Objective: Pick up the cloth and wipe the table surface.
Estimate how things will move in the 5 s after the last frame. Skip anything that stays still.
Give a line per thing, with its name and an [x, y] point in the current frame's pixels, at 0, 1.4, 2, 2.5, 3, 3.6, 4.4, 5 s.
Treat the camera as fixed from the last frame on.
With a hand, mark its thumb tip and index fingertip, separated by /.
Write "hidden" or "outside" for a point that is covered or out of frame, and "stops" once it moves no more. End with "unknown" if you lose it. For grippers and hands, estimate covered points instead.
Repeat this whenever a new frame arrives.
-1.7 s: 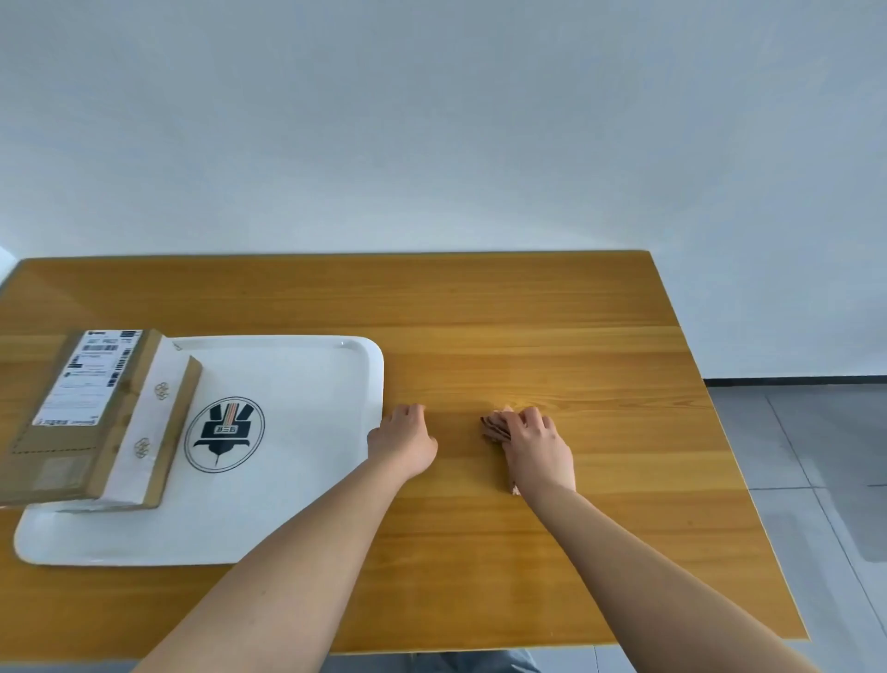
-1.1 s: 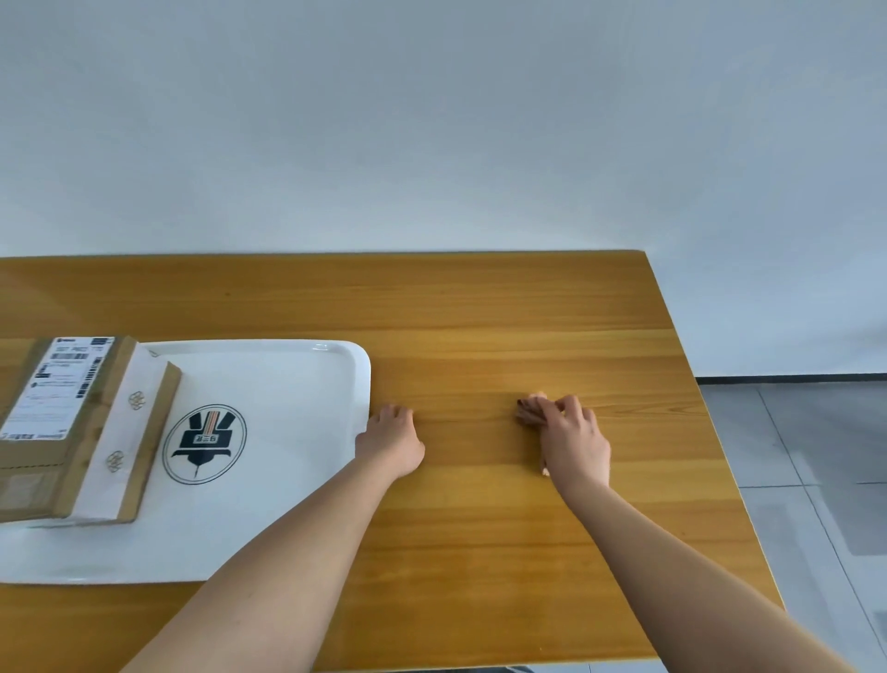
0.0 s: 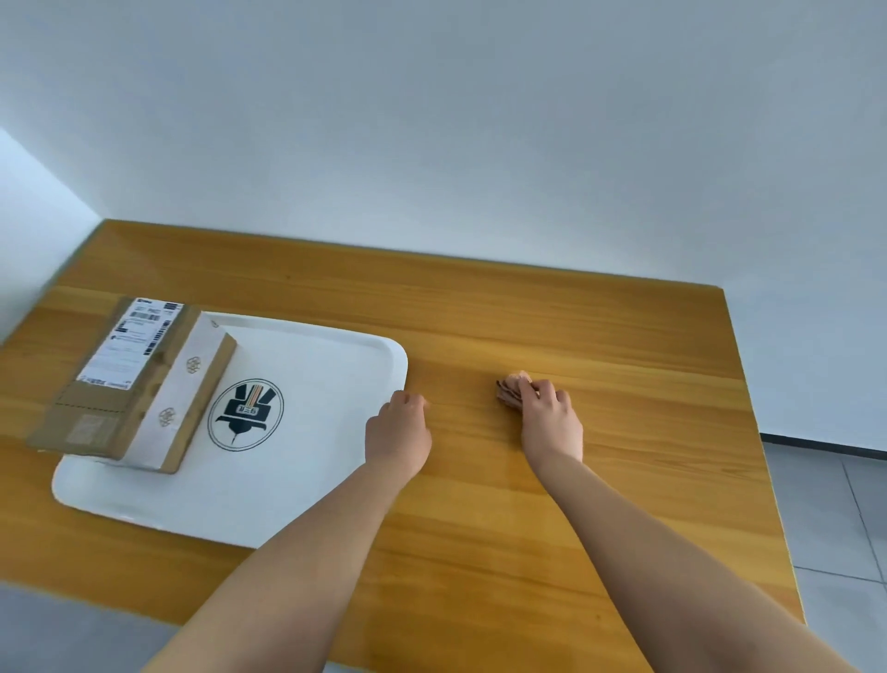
brown cloth: [516, 393] [459, 419] [419, 383] [432, 476] [450, 437] [483, 454] [497, 526] [470, 546]
left hand: [413, 416]/[421, 395] [387, 381]/[391, 365] [381, 383]/[385, 367] [401, 393]/[403, 374] [414, 410]/[421, 380] [428, 412]/[440, 381] [486, 434]/[494, 399] [470, 448]/[475, 413]
right hand: [539, 417]/[527, 371] [491, 442]/[463, 419] [441, 393]/[414, 365] [473, 498]/[432, 472] [480, 482]/[452, 440] [517, 508]/[488, 456] [539, 576]/[500, 524] [511, 586]/[474, 545]

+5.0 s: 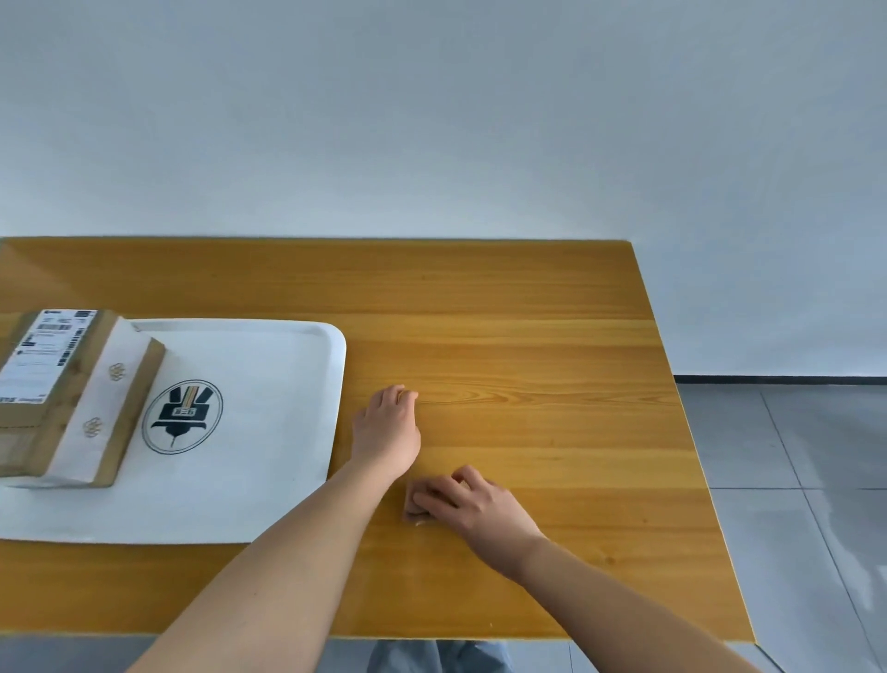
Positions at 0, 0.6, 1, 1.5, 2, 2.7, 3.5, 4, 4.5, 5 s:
brown cloth: [420, 502] [472, 441] [491, 536] [473, 511] [573, 440] [638, 477] [574, 396] [503, 392] [494, 341] [531, 337]
left hand: [410, 412]/[413, 380] [422, 426]/[426, 393] [437, 435]/[441, 399] [439, 454]/[446, 410] [449, 466]/[448, 410] [470, 478]/[468, 416] [452, 447]/[444, 386] [451, 427]/[444, 370] [444, 407]/[428, 357] [442, 395]/[423, 348]
right hand: [462, 532]/[423, 500] [505, 481]/[476, 440] [531, 553]/[493, 531] [513, 543]/[477, 511] [594, 468]/[587, 419] [653, 511]/[650, 464] [599, 421]/[587, 378] [535, 428]/[506, 386] [515, 355]/[502, 322] [555, 355]/[538, 323]

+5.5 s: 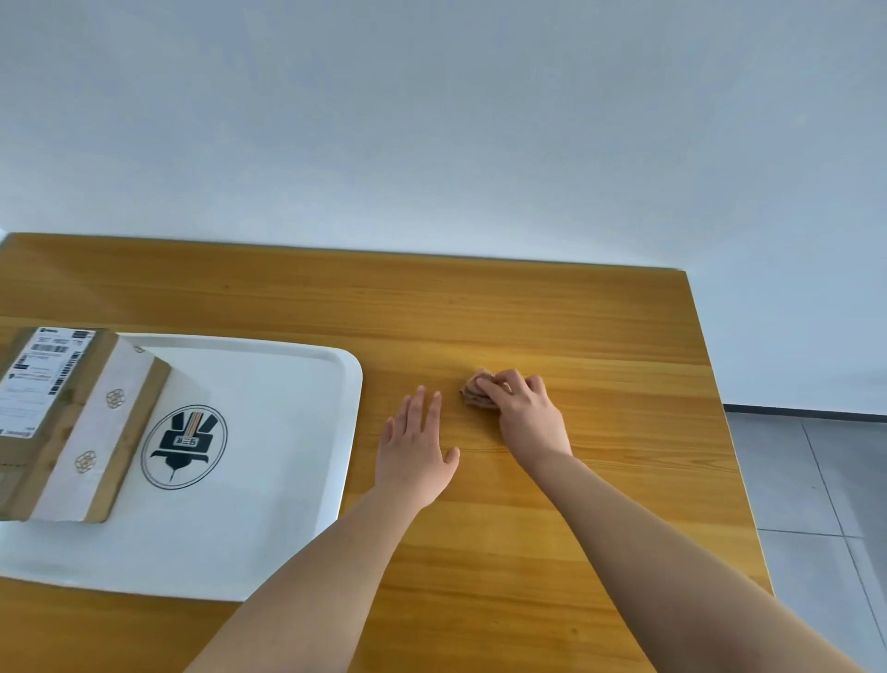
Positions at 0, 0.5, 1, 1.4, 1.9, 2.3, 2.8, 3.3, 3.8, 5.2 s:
brown cloth: [480, 391] [494, 366] [449, 398] [402, 379] [449, 451] [381, 482] [485, 482] [416, 604] [466, 518] [619, 516]
left hand: [457, 437]/[435, 383] [430, 443]/[406, 388] [409, 448]/[387, 395] [372, 443]/[346, 393] [394, 470]/[369, 412] [340, 490]/[338, 435] [352, 503]/[354, 443] [372, 502]/[377, 444] [389, 508]/[397, 449] [481, 500]/[493, 443]
right hand: [511, 410]/[481, 384] [512, 393]/[507, 348] [482, 421]/[450, 389] [431, 398]/[406, 361] [483, 464]/[446, 439] [418, 518]/[380, 484] [529, 546]/[497, 482] [471, 642]/[421, 601] [496, 577]/[473, 521] [647, 569]/[627, 512]

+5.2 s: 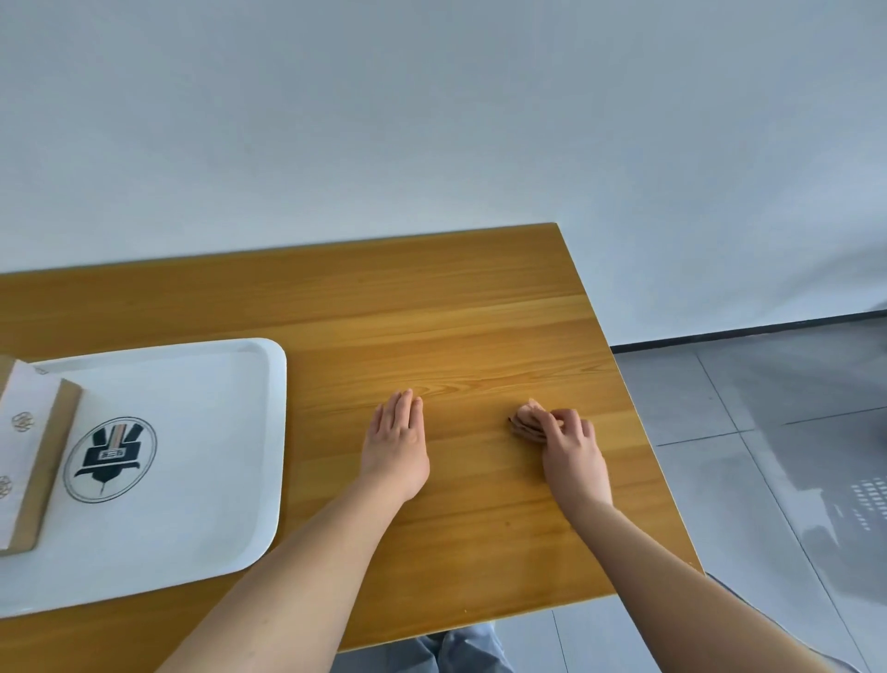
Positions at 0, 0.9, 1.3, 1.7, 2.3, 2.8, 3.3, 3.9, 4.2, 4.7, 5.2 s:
brown cloth: [529, 423] [472, 382] [535, 345] [461, 346] [422, 335] [432, 356] [352, 414] [377, 449] [462, 437] [389, 507] [454, 484]
left hand: [410, 434]/[413, 385] [430, 417]/[412, 371] [425, 405]/[408, 359] [416, 403]/[396, 356] [382, 416]/[359, 369] [355, 422]/[332, 377] [339, 423]/[314, 376] [359, 443]/[334, 394] [380, 453]/[356, 400] [366, 469]/[351, 416] [354, 503]/[348, 445]
right hand: [557, 459]/[535, 418] [503, 401]/[473, 372] [559, 367]/[545, 330] [496, 372]/[462, 342] [448, 353]/[423, 320] [463, 373]/[440, 341] [385, 418]/[352, 404] [416, 483]/[381, 452] [500, 475]/[467, 436] [420, 547]/[384, 503] [481, 534]/[459, 484]

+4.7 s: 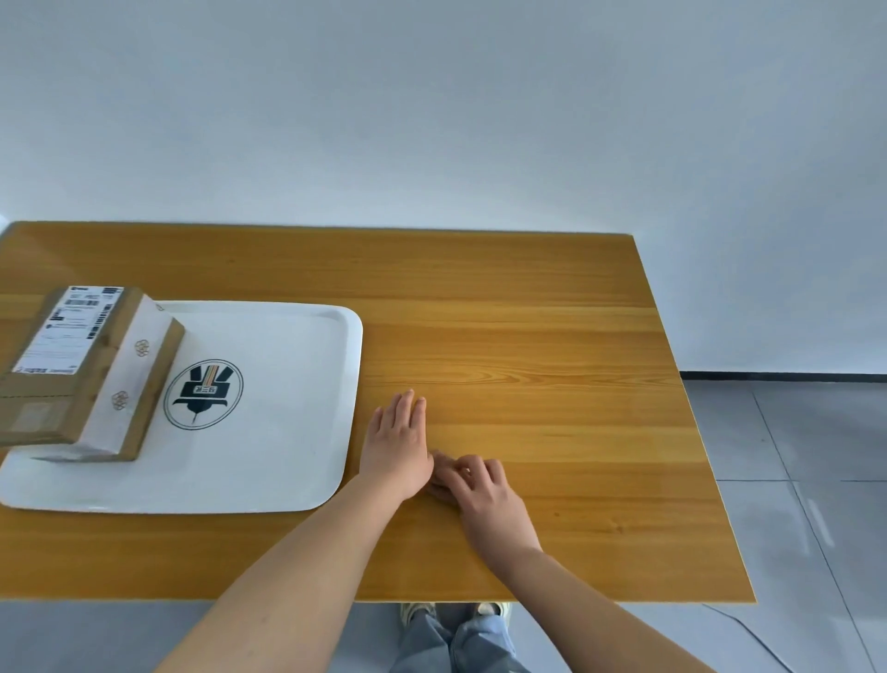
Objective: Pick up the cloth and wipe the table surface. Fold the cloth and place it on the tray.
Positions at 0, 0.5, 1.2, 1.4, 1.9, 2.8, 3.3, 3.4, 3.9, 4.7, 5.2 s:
brown cloth: [445, 477] [509, 467] [527, 502] [497, 503] [489, 560] [547, 460] [546, 388] [551, 382] [519, 360] [306, 347] [328, 341]
left hand: [430, 438]/[420, 387] [415, 467]/[414, 414] [423, 539]/[413, 475] [414, 551]/[402, 486] [433, 559]/[414, 506] [516, 459]/[478, 448] [554, 361]/[564, 377] [556, 346]/[558, 361] [540, 302]/[534, 326] [272, 285]/[303, 333] [267, 303]/[285, 306]
right hand: [470, 520]/[442, 472] [530, 518]/[514, 467] [563, 552]/[534, 502] [523, 565]/[501, 504] [544, 611]/[507, 571] [560, 471]/[559, 441] [554, 388]/[556, 355] [568, 363]/[556, 352] [493, 322]/[545, 297] [339, 305]/[332, 305] [339, 310]/[350, 332]

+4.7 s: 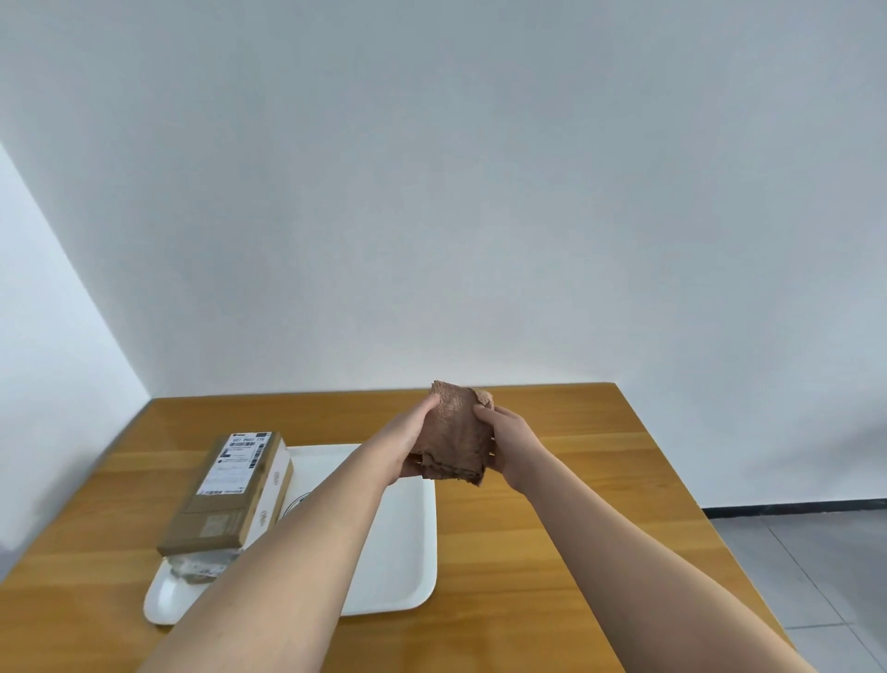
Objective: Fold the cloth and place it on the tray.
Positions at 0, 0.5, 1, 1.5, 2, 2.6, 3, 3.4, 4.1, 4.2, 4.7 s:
brown cloth: [453, 434] [449, 441] [423, 442] [368, 426] [356, 435] [367, 433] [369, 425] [365, 411] [346, 414] [348, 416] [363, 389]
left hand: [441, 398]/[451, 426] [416, 417]/[419, 422] [415, 424]/[403, 429] [356, 411]/[356, 414] [344, 407]/[359, 416] [351, 411]/[352, 416] [347, 380]/[349, 412] [349, 378]/[344, 382] [356, 370]/[356, 361] [345, 361]/[340, 358] [347, 363]/[352, 377]
right hand: [473, 408]/[464, 411] [458, 419]/[460, 436] [440, 414]/[443, 420] [387, 406]/[389, 409] [360, 404]/[358, 423] [373, 412]/[375, 414] [404, 395]/[401, 410] [376, 393]/[391, 409] [355, 395]/[351, 396] [350, 385]/[349, 395] [374, 367]/[373, 372]

